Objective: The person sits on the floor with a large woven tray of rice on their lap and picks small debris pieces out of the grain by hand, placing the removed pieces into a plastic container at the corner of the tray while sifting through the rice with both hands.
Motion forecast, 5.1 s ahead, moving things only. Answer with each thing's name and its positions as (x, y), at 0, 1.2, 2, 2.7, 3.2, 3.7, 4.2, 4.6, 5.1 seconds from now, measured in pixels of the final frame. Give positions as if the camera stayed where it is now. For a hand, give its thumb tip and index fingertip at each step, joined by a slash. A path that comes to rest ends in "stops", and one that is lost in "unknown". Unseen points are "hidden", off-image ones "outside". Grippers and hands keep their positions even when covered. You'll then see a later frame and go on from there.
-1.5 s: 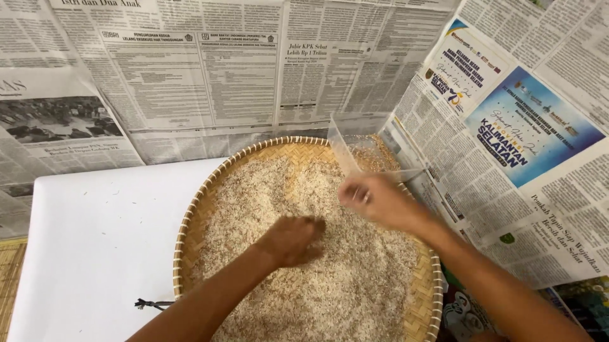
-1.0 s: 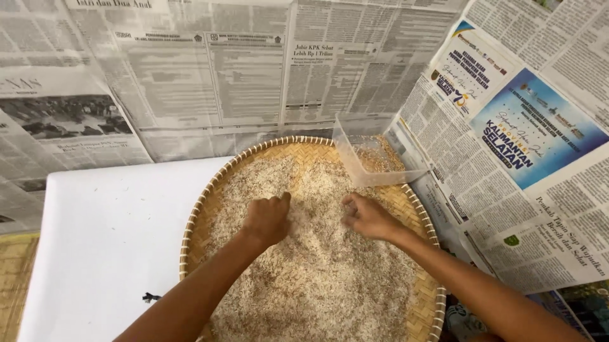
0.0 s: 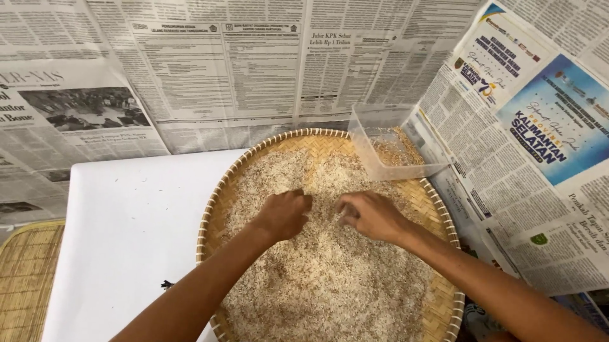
left hand: (301, 219)/(305, 210) (324, 238)/(327, 232) (294, 222)/(283, 214) (287, 148)/(328, 179) (291, 148)/(341, 176) (302, 151)/(354, 182) (299, 150)/(344, 177) (291, 145)/(320, 167) (319, 162)/(323, 171)
right hand: (342, 218)/(342, 214) (408, 151)/(404, 131) (367, 221)/(367, 214) (316, 249)/(281, 213) (320, 213)/(317, 193) (318, 197)/(318, 197) (323, 203)/(318, 199) (315, 203)/(316, 201) (365, 165)/(356, 171)

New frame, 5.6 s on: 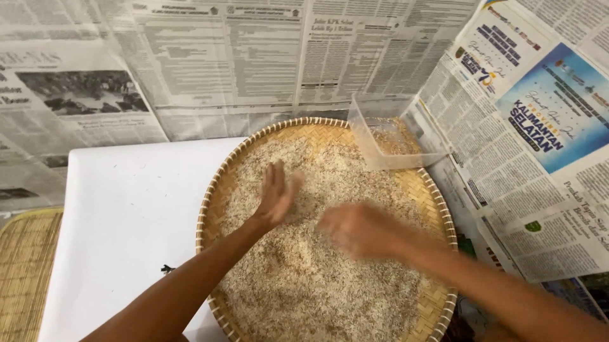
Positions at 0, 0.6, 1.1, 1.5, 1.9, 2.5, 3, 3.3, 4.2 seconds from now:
pile of rice grains: (324, 239) (324, 239) (320, 243) (323, 247) (324, 246) (325, 247) (321, 248) (318, 247) (325, 252)
left hand: (302, 171)/(281, 160) (323, 155)/(335, 171) (303, 222)/(292, 231) (325, 230)/(325, 220) (288, 217)/(287, 215) (286, 218)/(283, 223) (286, 228)/(283, 227) (288, 227)/(285, 225) (285, 229)/(286, 216)
right hand: (330, 220)/(321, 229) (322, 216)/(308, 198) (340, 287)/(333, 282) (354, 210)/(353, 202) (374, 219)/(373, 214) (344, 227)/(343, 222) (303, 247)/(305, 246) (320, 233)/(320, 237) (420, 134)/(416, 133)

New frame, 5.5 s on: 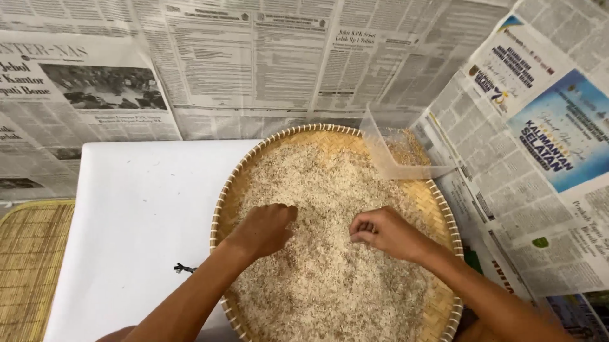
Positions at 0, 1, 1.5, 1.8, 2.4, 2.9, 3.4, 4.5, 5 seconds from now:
left hand: (285, 232)/(287, 222) (300, 248)/(280, 237) (340, 271)/(333, 229) (309, 223)/(320, 212) (324, 244)/(327, 242) (351, 260)/(356, 256) (313, 219)/(312, 208) (298, 217)/(298, 215) (322, 245)/(328, 235)
right hand: (358, 234)/(353, 235) (398, 207)/(394, 203) (361, 258)/(334, 228) (377, 224)/(363, 212) (345, 248)/(333, 236) (358, 251)/(356, 254) (355, 253)/(351, 254) (371, 225)/(371, 223) (367, 231)/(367, 235)

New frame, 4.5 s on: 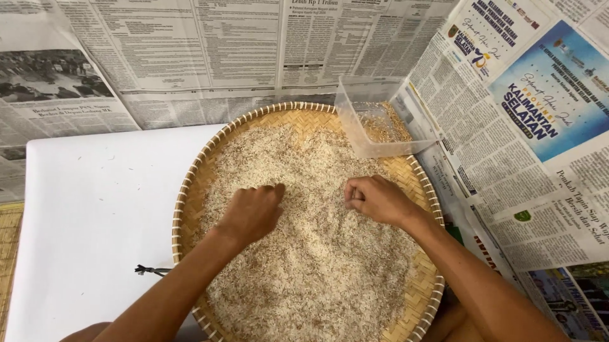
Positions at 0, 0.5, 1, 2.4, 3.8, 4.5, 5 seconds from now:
left hand: (272, 204)/(272, 201) (298, 232)/(305, 220) (297, 217)/(298, 217) (260, 226)/(243, 210) (276, 215)/(283, 207) (303, 221)/(305, 216) (293, 229)/(294, 224)
right hand: (351, 205)/(351, 204) (348, 212)/(348, 216) (343, 200)/(334, 198) (368, 175)/(361, 171) (347, 193)/(346, 189) (351, 237)/(338, 205) (349, 230)/(332, 213)

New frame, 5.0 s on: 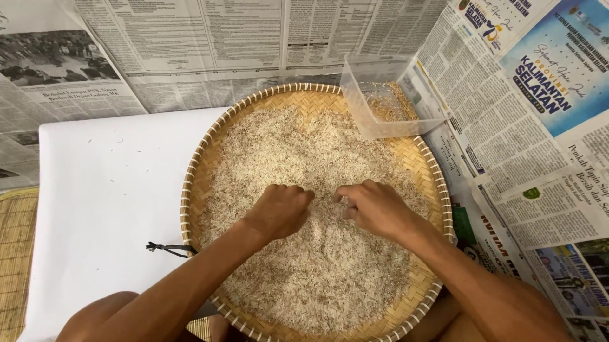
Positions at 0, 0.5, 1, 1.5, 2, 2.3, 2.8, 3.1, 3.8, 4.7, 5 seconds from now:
left hand: (297, 209)/(298, 205) (294, 209)/(297, 205) (295, 209)/(297, 205) (296, 208)/(302, 202) (292, 201)/(303, 197) (314, 214)/(306, 193) (303, 213)/(285, 154) (331, 247)/(323, 173) (292, 191)/(294, 179) (295, 199)/(298, 179) (295, 199)/(299, 178)
right hand: (352, 209)/(336, 193) (329, 223)/(327, 225) (346, 186)/(341, 189) (362, 177)/(358, 177) (403, 81)/(404, 75) (414, 79)/(411, 70) (350, 202)/(366, 165) (318, 218)/(319, 201) (346, 195)/(337, 193) (334, 209)/(324, 202) (337, 206)/(331, 200)

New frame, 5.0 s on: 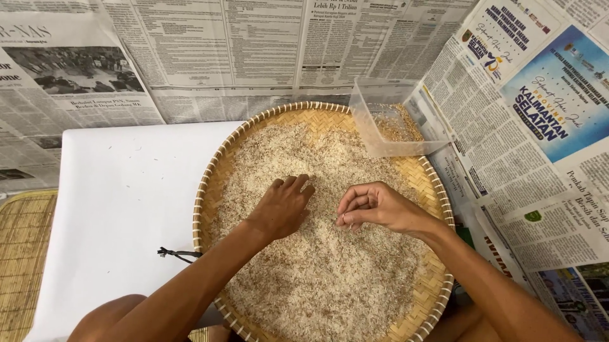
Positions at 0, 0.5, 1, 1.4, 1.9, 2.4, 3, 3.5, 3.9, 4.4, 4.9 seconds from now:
left hand: (303, 212)/(307, 192) (317, 226)/(323, 211) (304, 218)/(314, 199) (335, 258)/(341, 221) (309, 198)/(303, 172) (340, 314)/(362, 257) (301, 210)/(306, 173) (287, 204)/(307, 176) (286, 203)/(307, 172) (290, 189)/(299, 183) (291, 191)/(299, 184)
right hand: (344, 219)/(339, 213) (366, 217)/(366, 214) (365, 209)/(357, 211) (368, 213)/(357, 205) (320, 256)/(310, 247) (357, 190)/(345, 184) (310, 281)/(303, 218) (367, 207)/(352, 193) (358, 207)/(348, 191) (321, 213)/(317, 206) (326, 203)/(320, 200)

